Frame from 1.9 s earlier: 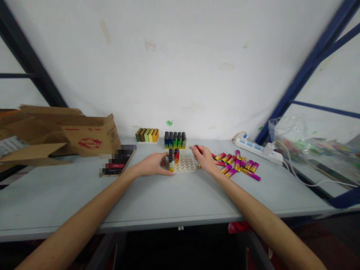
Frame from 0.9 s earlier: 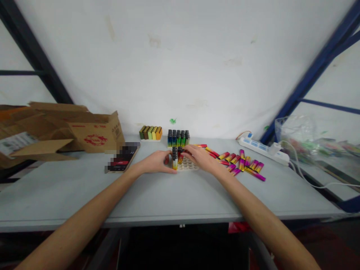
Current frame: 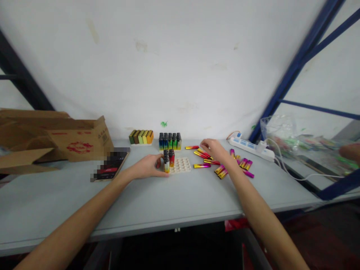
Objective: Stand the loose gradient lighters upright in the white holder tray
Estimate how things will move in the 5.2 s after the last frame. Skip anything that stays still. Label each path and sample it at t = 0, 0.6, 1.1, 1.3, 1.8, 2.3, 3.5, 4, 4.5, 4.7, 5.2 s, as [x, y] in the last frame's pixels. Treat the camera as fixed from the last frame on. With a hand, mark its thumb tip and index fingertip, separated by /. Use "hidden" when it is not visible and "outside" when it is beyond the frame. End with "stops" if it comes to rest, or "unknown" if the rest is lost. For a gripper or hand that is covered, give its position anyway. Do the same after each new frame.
red-gold gradient lighter: [203, 151] [204, 151] [203, 153] [202, 150] [194, 149] [191, 156] [189, 152] [178, 160] [173, 163] stops
right hand: [201, 146]/[200, 147] [206, 151]/[207, 151] [205, 155]/[206, 155] [203, 151]/[204, 151] [195, 145]/[194, 143] [186, 147]/[185, 149] [187, 144]/[184, 154] [178, 155]/[180, 159] [172, 162]/[177, 164] [169, 167]/[178, 168] [195, 147]/[192, 144]

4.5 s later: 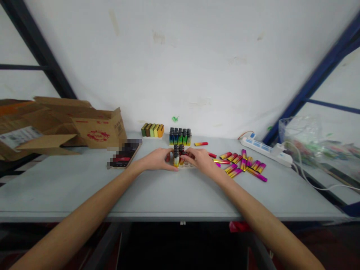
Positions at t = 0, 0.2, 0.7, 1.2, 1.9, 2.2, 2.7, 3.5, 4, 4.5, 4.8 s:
red-gold gradient lighter: [201, 144] [201, 144] [201, 144] [203, 142] [201, 144] [204, 145] [202, 148] [181, 163] stops
right hand: [181, 157]/[186, 159] [178, 161]/[186, 163] [205, 144]/[201, 140] [205, 144]/[204, 139] [199, 138]/[196, 139] [196, 141]/[201, 151] [194, 146]/[199, 153] [184, 158]/[186, 161] [183, 160]/[184, 160] [201, 151]/[202, 153] [211, 155]/[213, 153]

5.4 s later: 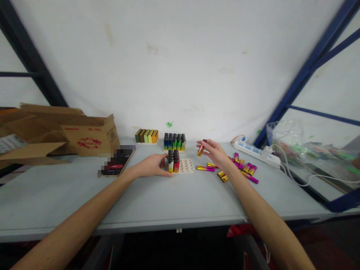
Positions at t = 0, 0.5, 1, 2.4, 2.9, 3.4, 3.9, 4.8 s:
red-gold gradient lighter: [201, 148] [200, 151] [198, 153] [197, 154] [188, 157] [184, 158] [181, 158] [181, 157]
red-gold gradient lighter: [213, 166] [213, 166] [213, 166] [213, 166] [213, 166] [213, 166] [213, 166] [209, 145]
right hand: [202, 143]/[202, 144] [191, 148]/[198, 157] [192, 152]/[197, 160] [192, 153]/[198, 160] [185, 154]/[190, 159] [182, 157]/[184, 160] [183, 163]/[182, 160] [209, 151]/[209, 148]

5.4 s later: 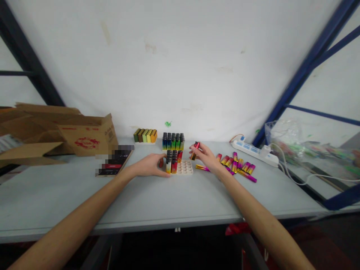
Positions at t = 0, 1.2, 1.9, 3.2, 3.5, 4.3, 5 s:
red-gold gradient lighter: [195, 151] [195, 150] [181, 158] [180, 159] [180, 159] [180, 159] hidden
red-gold gradient lighter: [218, 157] [218, 157] [218, 157] [202, 146] [198, 148] [197, 152] [181, 160]
right hand: [192, 148]/[193, 150] [189, 149]/[191, 155] [183, 156]/[184, 160] [197, 148]/[198, 149] [193, 143]/[196, 152] [190, 149]/[195, 158] [182, 156]/[183, 159]

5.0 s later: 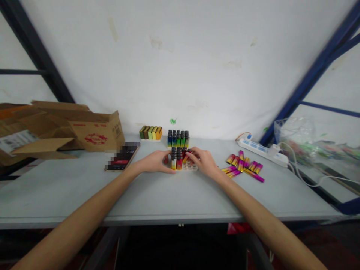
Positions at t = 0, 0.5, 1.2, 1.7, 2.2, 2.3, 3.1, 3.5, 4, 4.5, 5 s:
red-gold gradient lighter: [231, 158] [231, 158] [231, 159] [214, 154] [205, 145] [202, 148] [201, 151] [193, 158] [185, 160] stops
right hand: [186, 154]/[188, 157] [183, 163]/[187, 164] [227, 155]/[228, 151] [214, 157]/[213, 155] [201, 145]/[201, 151] [196, 145]/[201, 155] [193, 149]/[195, 152] [190, 151]/[191, 153] [187, 156]/[188, 157] [185, 161]/[190, 162] [231, 155]/[234, 153]

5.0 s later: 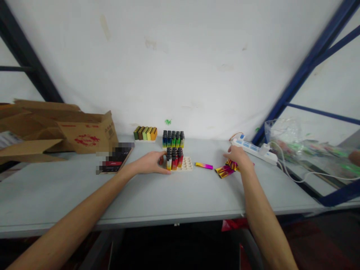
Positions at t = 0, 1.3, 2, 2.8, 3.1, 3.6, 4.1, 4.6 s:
red-gold gradient lighter: [229, 159] [201, 146] [202, 148] [184, 160] [182, 163] stops
right hand: [225, 154]/[228, 152] [197, 147]/[195, 144] [196, 146]/[200, 154] [184, 155]/[185, 158] [182, 160]/[183, 162] [183, 159]/[185, 162] [180, 166]/[185, 166] [230, 146]/[229, 147]

